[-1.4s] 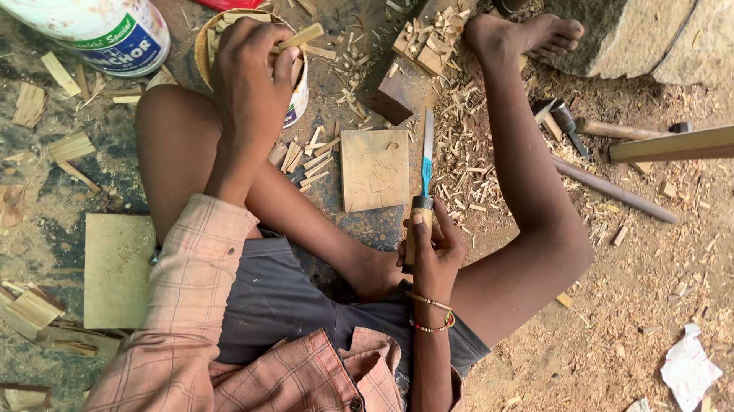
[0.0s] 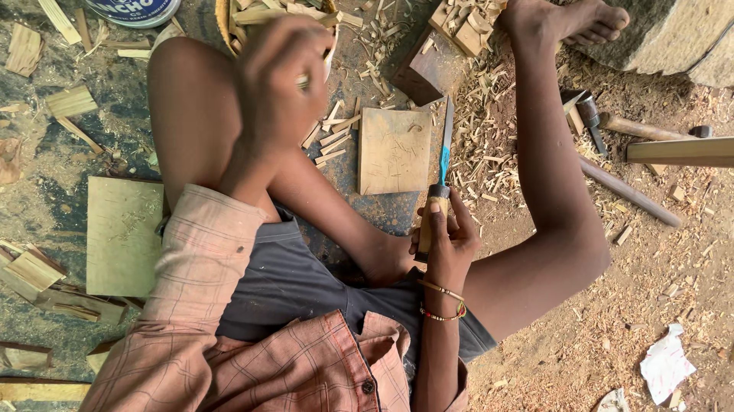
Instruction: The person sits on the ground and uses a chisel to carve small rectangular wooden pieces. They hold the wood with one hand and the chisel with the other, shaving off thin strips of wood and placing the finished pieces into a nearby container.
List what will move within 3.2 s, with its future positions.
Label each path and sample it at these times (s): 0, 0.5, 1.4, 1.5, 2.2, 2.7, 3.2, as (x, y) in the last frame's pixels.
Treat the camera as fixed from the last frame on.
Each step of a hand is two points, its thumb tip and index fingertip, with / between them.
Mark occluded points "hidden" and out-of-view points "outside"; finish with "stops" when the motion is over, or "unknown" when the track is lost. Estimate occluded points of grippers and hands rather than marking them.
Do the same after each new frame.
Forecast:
chisel with blue blade and wooden handle: (439, 187) (443, 189) (430, 208) (431, 206) (433, 198) (432, 194) (439, 186)
left hand: (306, 50)/(321, 39) (200, 41)/(210, 27) (251, 75)/(251, 64) (249, 78)/(248, 63) (230, 61)/(237, 51) (247, 37)/(261, 23) (427, 80)/(431, 62)
right hand: (434, 206)/(449, 187) (431, 211)/(442, 194) (408, 226)/(419, 225) (411, 224)/(421, 222) (414, 215)/(423, 215) (414, 211)/(423, 209) (417, 202)/(426, 203)

